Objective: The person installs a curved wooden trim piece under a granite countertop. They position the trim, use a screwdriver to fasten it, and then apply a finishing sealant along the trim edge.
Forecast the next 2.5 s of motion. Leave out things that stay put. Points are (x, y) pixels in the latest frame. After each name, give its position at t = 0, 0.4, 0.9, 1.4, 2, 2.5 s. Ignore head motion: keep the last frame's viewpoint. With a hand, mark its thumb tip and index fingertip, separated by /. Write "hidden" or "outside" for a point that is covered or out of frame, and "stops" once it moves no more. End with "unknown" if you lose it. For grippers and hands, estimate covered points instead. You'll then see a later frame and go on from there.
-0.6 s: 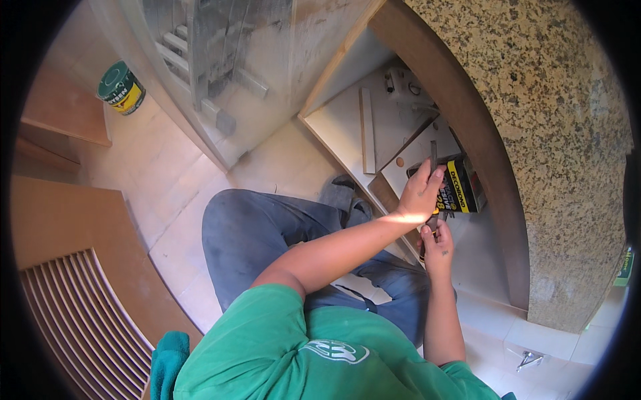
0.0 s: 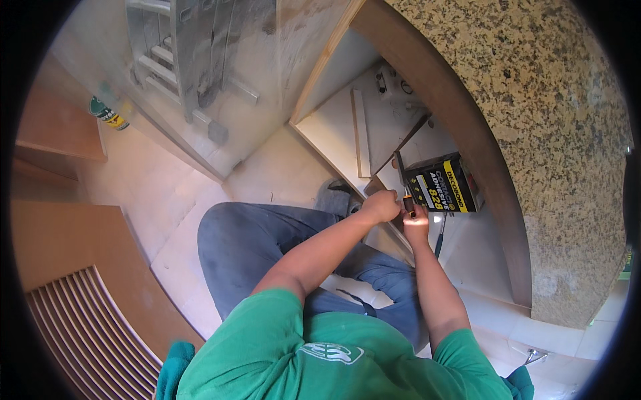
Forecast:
chisel with yellow and black handle: (405, 186) (394, 177) (398, 185) (403, 196) stops
brown wooden trim piece: (386, 200) (380, 197) (396, 214) stops
left hand: (400, 203)/(394, 202) (406, 204)/(402, 201) (402, 191)/(399, 192) (536, 116)/(516, 102) unknown
right hand: (403, 213)/(409, 208) (397, 209)/(402, 203) (404, 217)/(416, 202) (419, 269)/(423, 267) (411, 272)/(415, 265) (453, 267)/(444, 263)

